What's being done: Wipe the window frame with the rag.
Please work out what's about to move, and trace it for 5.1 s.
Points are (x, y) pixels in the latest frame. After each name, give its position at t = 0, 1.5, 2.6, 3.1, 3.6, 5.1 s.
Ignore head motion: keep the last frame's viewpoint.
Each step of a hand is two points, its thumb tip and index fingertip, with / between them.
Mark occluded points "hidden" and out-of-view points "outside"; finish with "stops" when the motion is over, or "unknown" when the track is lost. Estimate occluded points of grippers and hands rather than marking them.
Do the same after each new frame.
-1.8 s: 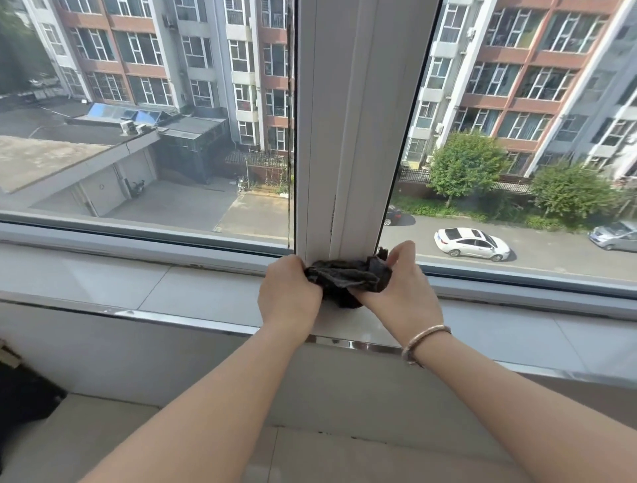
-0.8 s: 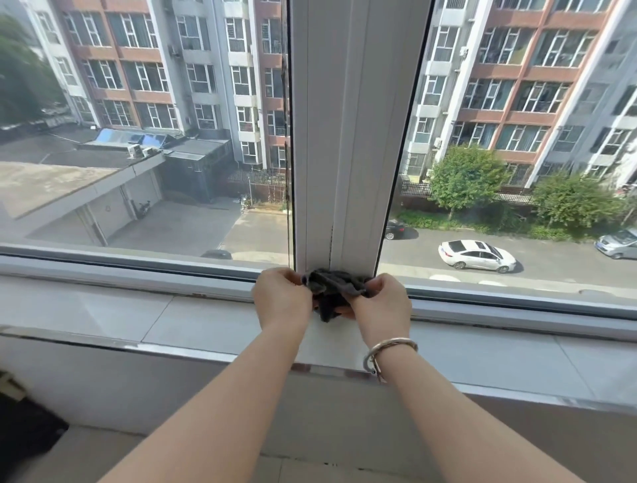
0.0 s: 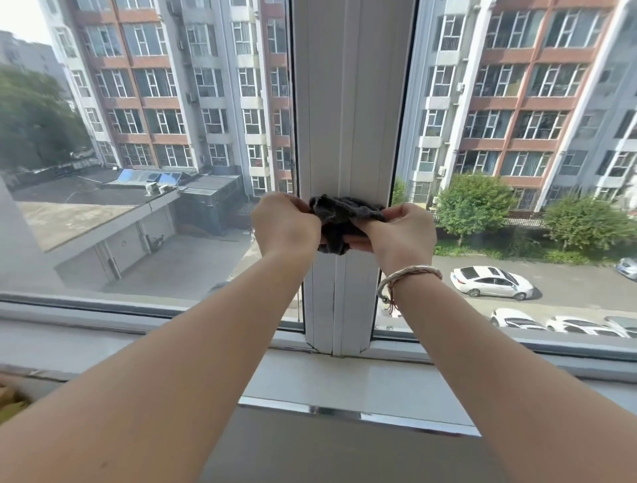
dark gray rag: (340, 219) (341, 203) outside outside outside outside
left hand: (310, 223)/(314, 212) (298, 193)/(314, 187) outside outside outside outside
right hand: (353, 221)/(374, 219) (348, 218)/(360, 209) outside outside outside outside

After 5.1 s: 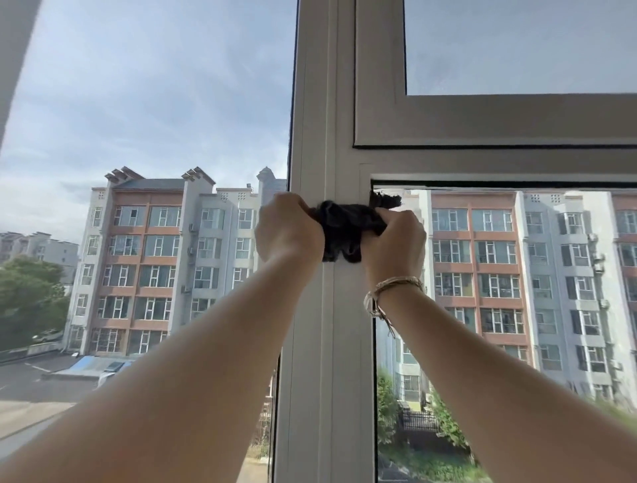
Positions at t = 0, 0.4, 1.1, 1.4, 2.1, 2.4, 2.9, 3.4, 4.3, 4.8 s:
dark gray rag: (345, 227) (323, 298) (309, 266) (309, 298) (301, 314) (285, 288) (282, 166) (300, 105) (311, 46) (305, 52)
left hand: (297, 223)/(309, 212) (279, 303)/(299, 286) (270, 272)/(285, 264) (268, 295)/(284, 288) (262, 314)/(271, 311) (255, 285)/(265, 287) (272, 167)/(280, 180) (285, 113)/(299, 107) (295, 39)/(304, 30) (284, 49)/(305, 27)
right hand: (374, 231)/(365, 217) (339, 315)/(334, 289) (343, 251)/(325, 239) (355, 310)/(335, 299) (320, 329)/(328, 292) (301, 296)/(295, 250) (289, 186)/(294, 147) (313, 120)/(310, 96) (332, 71)/(327, 52) (309, 81)/(319, 59)

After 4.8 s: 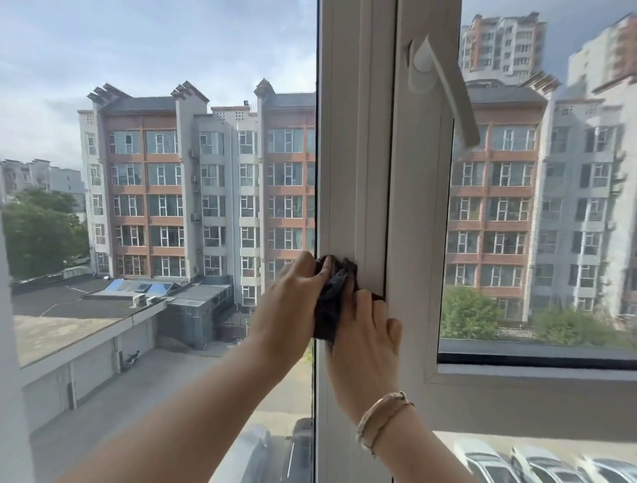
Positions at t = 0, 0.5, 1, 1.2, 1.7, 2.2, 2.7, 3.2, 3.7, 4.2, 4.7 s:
dark gray rag: (333, 293) (330, 287) (338, 290) (341, 296) (351, 172) (357, 222) (364, 179) (368, 56) (369, 15) (367, 39) outside
left hand: (311, 294)/(333, 255) (323, 274)/(331, 266) (318, 291)/(330, 253) (335, 321)/(331, 266) (345, 203)/(343, 152) (362, 251)/(363, 204) (363, 220)/(372, 150) (376, 97)/outside (374, 56)/outside (367, 67)/outside outside
right hand: (339, 340)/(350, 292) (326, 305)/(341, 257) (341, 312)/(337, 279) (349, 318)/(340, 297) (406, 249)/(389, 234) (405, 235)/(398, 221) (417, 59)/(427, 24) (414, 32)/(424, 30) outside/(432, 18) outside outside

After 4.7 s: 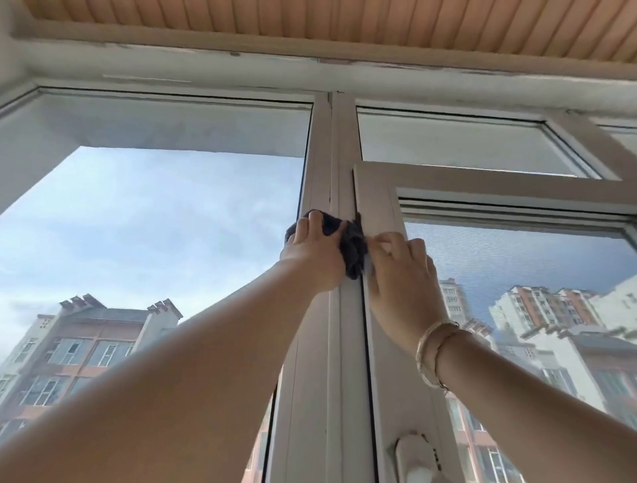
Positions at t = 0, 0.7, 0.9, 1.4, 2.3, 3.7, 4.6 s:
dark gray rag: (334, 237) (336, 230) (335, 286) (340, 261) outside outside hidden
left hand: (331, 258)/(348, 214) (332, 249)/(351, 215) (339, 307)/(354, 266) (331, 289)/(358, 244) outside unknown
right hand: (375, 270)/(363, 244) (362, 239)/(365, 200) (360, 250)/(368, 210) (386, 260)/(371, 242) (414, 462)/(390, 407) outside unknown

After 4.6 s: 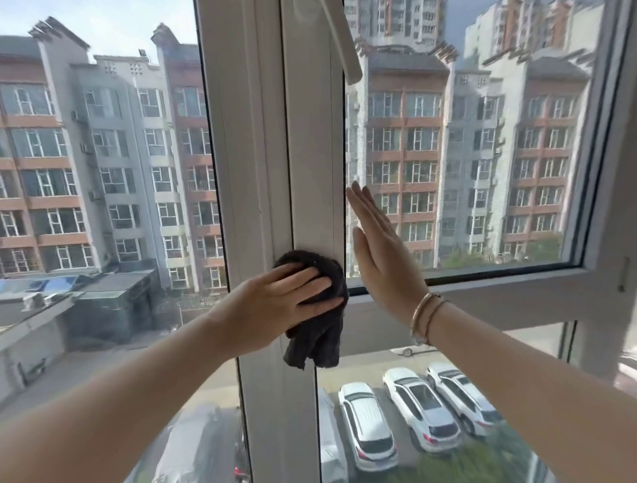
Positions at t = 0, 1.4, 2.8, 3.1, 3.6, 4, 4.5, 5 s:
dark gray rag: (315, 303) (387, 324) (587, 296) (572, 298) (602, 283) (610, 262) (613, 225) (635, 178)
left hand: (295, 304)/(335, 287) (365, 320)/(407, 307) (578, 301)/(601, 280) (563, 302)/(585, 286) (589, 285)/(623, 264) (601, 266)/(631, 241) (610, 242)/(614, 215) (634, 200)/(621, 174)
right hand: (357, 225)/(351, 188) (486, 276)/(472, 263) outside outside outside outside (636, 248)/outside (636, 212)/outside

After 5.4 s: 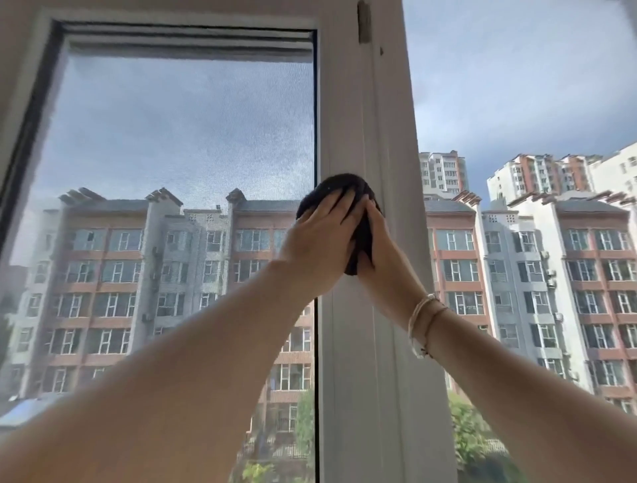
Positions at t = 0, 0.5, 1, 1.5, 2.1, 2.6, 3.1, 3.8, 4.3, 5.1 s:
dark gray rag: (343, 211) (344, 179) (337, 129) (343, 77) (384, 76) (396, 195) (387, 141) (389, 166) (392, 223) (388, 277)
left hand: (354, 231)/(365, 189) (353, 192)/(364, 151) (345, 145)/(352, 107) (352, 101)/(361, 69) (390, 104)/(399, 62) (404, 224)/(413, 179) (385, 173)/(400, 127) (401, 191)/(406, 152) (394, 256)/(388, 219) (384, 310)/(380, 271)
right hand: (350, 245)/(367, 190) (356, 211)/(360, 163) (350, 157)/(349, 111) (353, 105)/(360, 71) (392, 117)/(396, 69) (402, 245)/(414, 186) (392, 183)/(402, 138) (396, 210)/(406, 163) (403, 269)/(407, 215) (398, 322)/(405, 268)

